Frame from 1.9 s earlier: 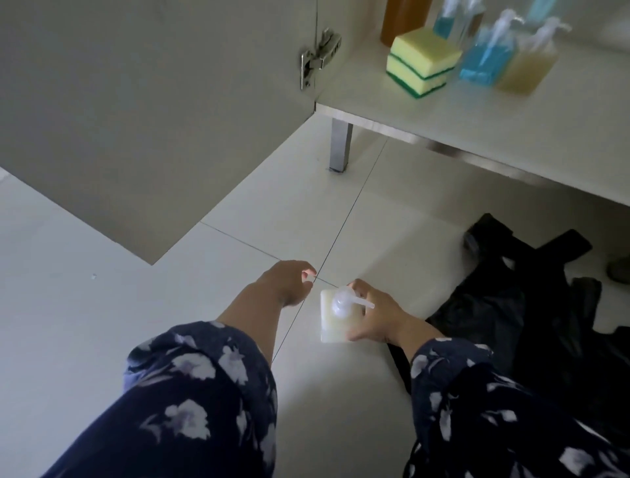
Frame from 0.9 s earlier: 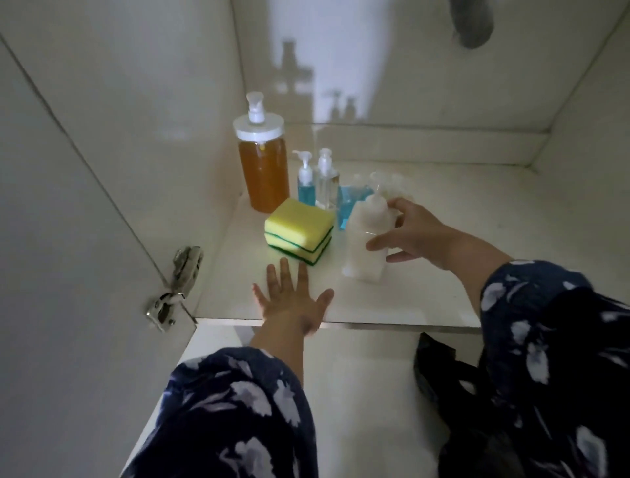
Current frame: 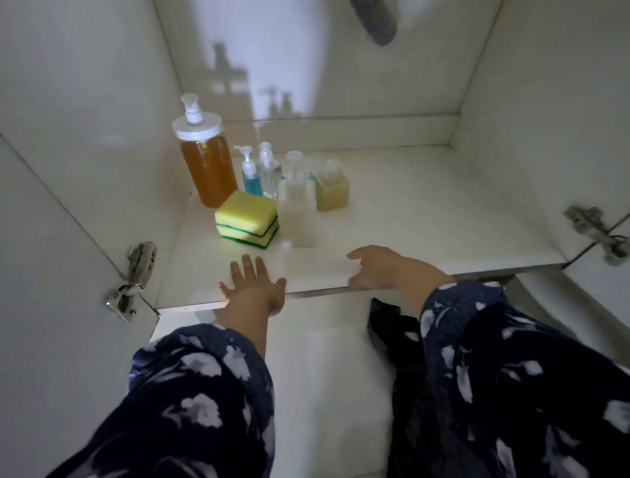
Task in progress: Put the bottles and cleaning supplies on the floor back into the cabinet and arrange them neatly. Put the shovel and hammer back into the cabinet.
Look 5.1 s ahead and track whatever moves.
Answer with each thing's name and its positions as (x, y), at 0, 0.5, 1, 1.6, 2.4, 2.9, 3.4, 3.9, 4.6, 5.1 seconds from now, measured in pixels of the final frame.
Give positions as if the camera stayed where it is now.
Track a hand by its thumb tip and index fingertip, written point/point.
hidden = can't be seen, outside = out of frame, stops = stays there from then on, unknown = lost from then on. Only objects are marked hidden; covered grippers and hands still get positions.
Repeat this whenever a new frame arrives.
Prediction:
small wooden-handled shovel: hidden hidden outside outside (590, 459) (518, 317) (459, 217) (445, 184) stops
long wooden-handled hammer: hidden hidden outside outside outside outside (516, 266) (476, 212) (468, 196) (473, 183)
left hand: (282, 277)/(256, 253) (463, 354)/(441, 330) (589, 470)/(584, 460) outside outside/(582, 457) (531, 369)/(519, 311) (480, 250)/(457, 214) (460, 205)/(447, 191) (464, 187)/(449, 191) (492, 264)/(477, 273)
right hand: (347, 281)/(348, 251) (533, 368)/(533, 344) outside outside outside outside (531, 262)/(512, 216) (488, 199)/(478, 166) (483, 192)/(474, 169) (549, 282)/(535, 256)

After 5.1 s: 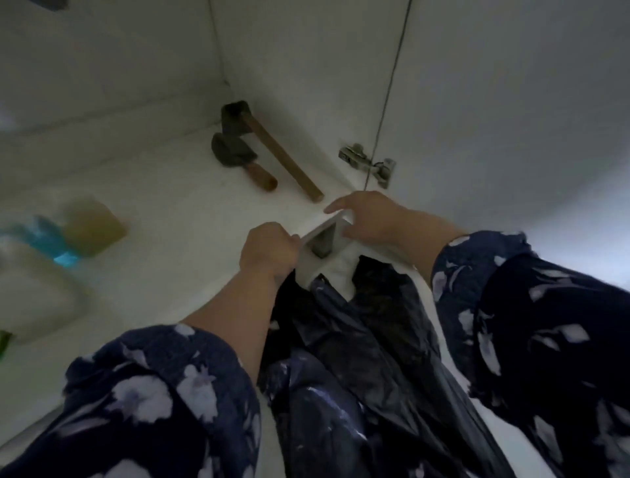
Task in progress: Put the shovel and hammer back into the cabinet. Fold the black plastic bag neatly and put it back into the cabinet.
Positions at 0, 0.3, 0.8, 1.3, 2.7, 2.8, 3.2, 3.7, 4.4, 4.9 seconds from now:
black plastic bag: (359, 389) (359, 389) (379, 424) (381, 438) (402, 468) (397, 462) (391, 452) (395, 459) (392, 464) (395, 476)
left hand: (294, 234)/(288, 247) (341, 293)/(330, 297) (331, 369)/(315, 341) (345, 419)/(306, 388) (329, 421)/(300, 390) (323, 420)/(289, 390) (324, 419)/(284, 384) (326, 435)/(277, 401) (314, 456)/(262, 432) (359, 462)/(319, 411)
right hand: (341, 229)/(324, 208) (391, 297)/(370, 277) (353, 392)/(336, 346) (357, 400)/(342, 364) (404, 379)/(394, 348) (409, 373)/(401, 342) (409, 381)/(400, 349) (418, 369)/(416, 342) (410, 362)/(396, 350) (405, 447)/(374, 399)

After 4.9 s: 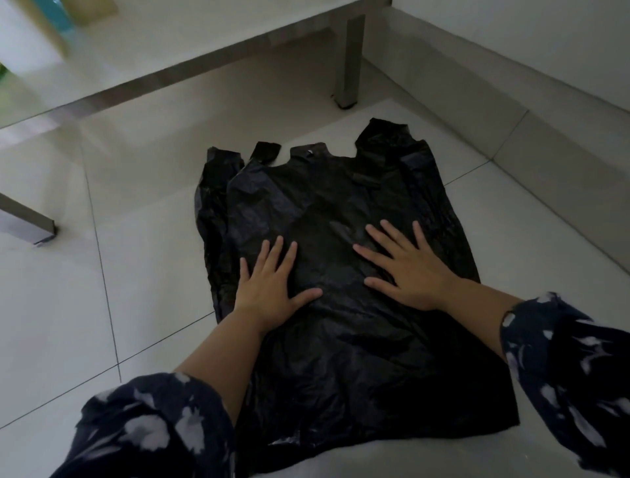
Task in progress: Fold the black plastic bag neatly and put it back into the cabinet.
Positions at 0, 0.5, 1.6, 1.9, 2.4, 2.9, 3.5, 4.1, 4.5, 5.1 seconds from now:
black plastic bag: (345, 291) (348, 277) (347, 286) (339, 271) (343, 215) (374, 261) (362, 269) (349, 265) (346, 254) (330, 286)
left hand: (320, 286)/(293, 237) (315, 280)/(303, 232) (285, 283)/(288, 263) (252, 233)/(261, 223) (197, 156)/(211, 113) (232, 183)/(252, 160) (280, 202)/(286, 183) (337, 251)/(315, 208) (335, 225)/(320, 191) (332, 276)/(321, 223)
right hand: (369, 278)/(356, 241) (373, 275)/(372, 229) (400, 272)/(396, 258) (407, 219)/(404, 209) (435, 114)/(410, 91) (465, 161)/(434, 150) (413, 211)/(402, 192) (382, 249)/(372, 217) (373, 245)/(374, 212) (349, 253)/(344, 219)

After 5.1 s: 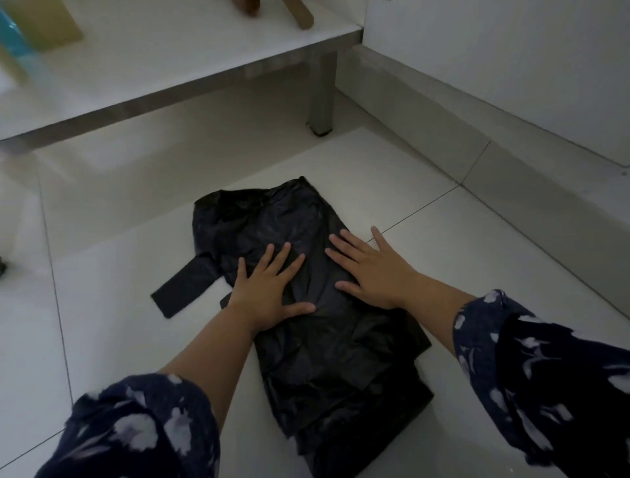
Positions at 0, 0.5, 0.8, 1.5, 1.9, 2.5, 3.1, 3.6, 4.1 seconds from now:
black plastic bag: (315, 315) (302, 310) (304, 307) (294, 236) (293, 255) (264, 159) outside (198, 71) (183, 56)
left hand: (318, 306)/(303, 250) (268, 300)/(260, 248) (266, 296)/(261, 252) (189, 196)/(189, 186) (237, 243)/(229, 203) (194, 138)/(142, 59) outside (131, 23)/outside outside
right hand: (334, 281)/(327, 245) (346, 292)/(342, 239) (348, 290)/(345, 242) (377, 167)/(364, 164) (356, 210)/(336, 174) (311, 54)/outside outside outside outside

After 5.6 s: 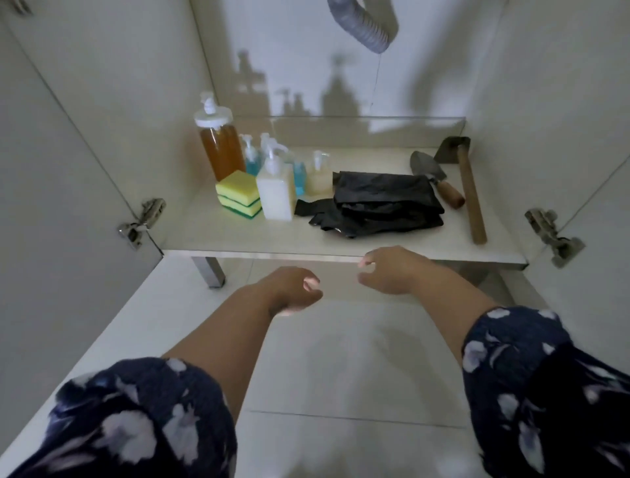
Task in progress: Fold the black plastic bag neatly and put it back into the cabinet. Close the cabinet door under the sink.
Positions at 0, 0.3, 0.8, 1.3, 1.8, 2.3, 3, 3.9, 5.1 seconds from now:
light wood cabinet door: (54, 237) (54, 237) (54, 237) (54, 237) (54, 237) outside (9, 150) (168, 174) (229, 233)
left hand: (321, 291)/(318, 282) (298, 338)/(295, 336) (249, 369)/(257, 357) unknown
right hand: (357, 275)/(359, 266) (329, 312)/(337, 303) (346, 354)/(363, 330) unknown

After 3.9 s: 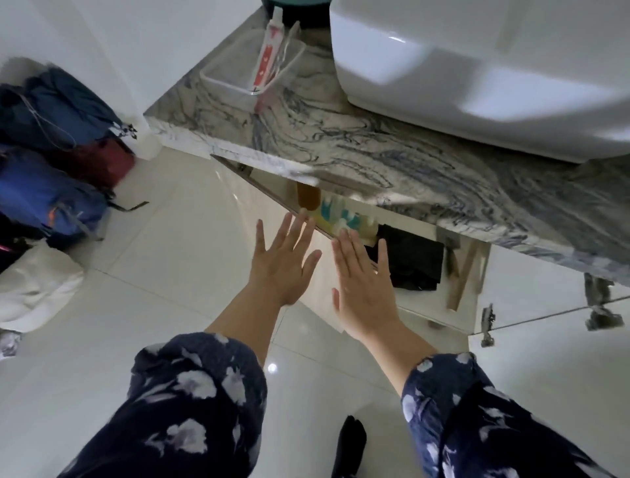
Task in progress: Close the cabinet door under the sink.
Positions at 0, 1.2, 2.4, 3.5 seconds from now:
light wood cabinet door: (285, 251) (292, 220) (292, 220) (289, 226)
light wood cabinet door: (561, 379) (561, 379) outside (483, 330)
left hand: (317, 247)/(311, 214) (442, 337)/(464, 296) outside (379, 261)/(371, 214)
right hand: (332, 282)/(338, 234) (493, 392)/(518, 350) outside (414, 303)/(451, 270)

